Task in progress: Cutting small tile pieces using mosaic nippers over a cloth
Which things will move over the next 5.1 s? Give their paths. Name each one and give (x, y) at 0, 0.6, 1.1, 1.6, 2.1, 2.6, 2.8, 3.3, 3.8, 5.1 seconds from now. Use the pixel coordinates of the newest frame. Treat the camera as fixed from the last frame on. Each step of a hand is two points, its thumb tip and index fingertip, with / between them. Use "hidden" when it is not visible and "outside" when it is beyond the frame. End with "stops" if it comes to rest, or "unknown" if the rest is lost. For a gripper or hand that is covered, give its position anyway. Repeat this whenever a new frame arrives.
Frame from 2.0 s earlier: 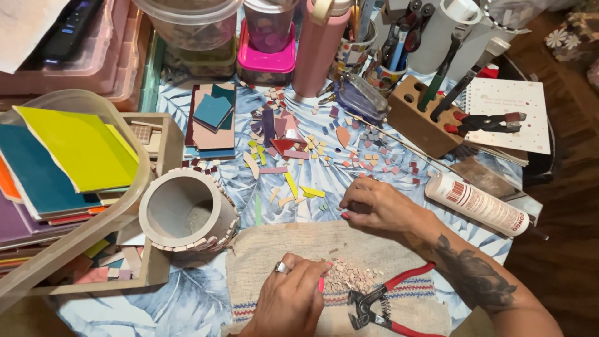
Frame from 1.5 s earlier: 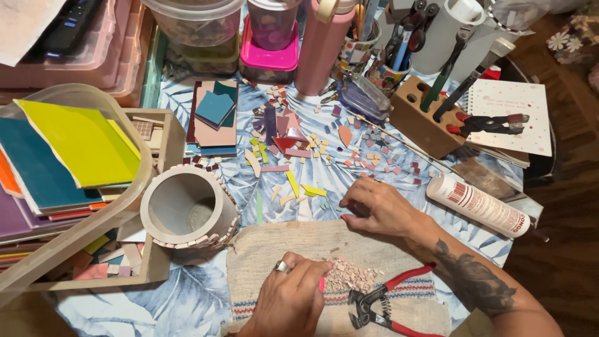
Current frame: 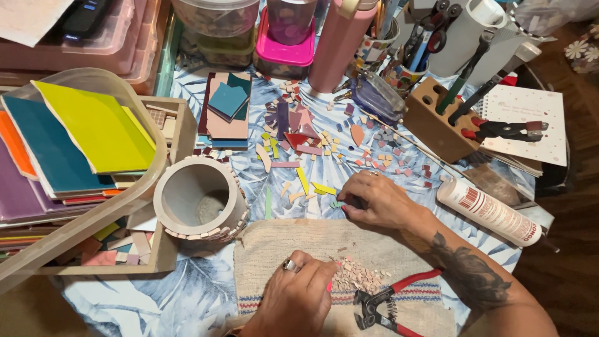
red-handled mosaic nippers: (386, 305) (391, 312) (479, 314) (452, 316) (418, 283) (389, 301) (391, 310) (396, 319) (398, 319) (401, 295)
small mint-green tile piece: hidden hidden (293, 329) (292, 314) (323, 323) outside outside outside outside (355, 307)
left hand: (322, 287)/(336, 264) (263, 329)/(276, 302) (282, 335)/(287, 314) (279, 322)/(275, 323) (320, 336)/(315, 324) outside/(336, 335) outside/(336, 336) outside outside (346, 303)/(346, 296)
right hand: (346, 207)/(339, 199) outside/(415, 330) (491, 329)/(496, 324) outside (416, 313)/(413, 292) (416, 320)/(396, 296) (414, 325)/(397, 300) (426, 327)/(400, 300) (428, 332)/(410, 310) (425, 314)/(407, 283)

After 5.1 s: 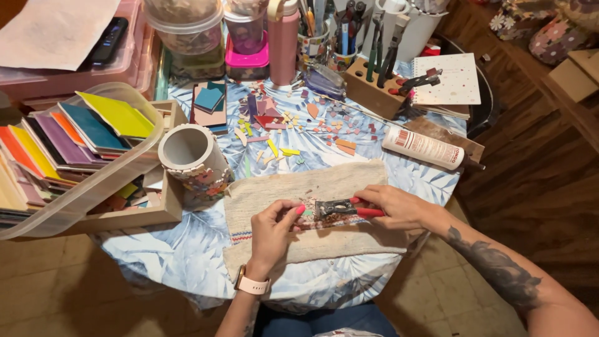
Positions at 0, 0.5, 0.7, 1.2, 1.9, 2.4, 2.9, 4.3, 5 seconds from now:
red-handled mosaic nippers: (348, 208) (345, 212) (346, 213) (345, 212) (346, 215) (347, 213) (347, 212) (346, 210) (318, 212)
small mint-green tile piece: (307, 212) (310, 214) (311, 214) (312, 215) (313, 217) (314, 216) (316, 214) (317, 212) (284, 228)
left hand: (299, 208)/(300, 206) (305, 211)/(306, 209) (306, 211)/(306, 208) (308, 212)/(310, 210) (308, 214)/(312, 215) (308, 212)/(312, 213) (312, 212)/(315, 213) (315, 210)/(316, 212) (277, 225)/(274, 218)
right hand: (369, 219)/(354, 201) (370, 224)/(351, 204) (370, 224)/(351, 206) (370, 223)/(351, 203) (371, 224)/(350, 206) (370, 224)/(356, 210) (366, 220)/(352, 205) (371, 213)/(368, 212) (341, 220)/(327, 207)

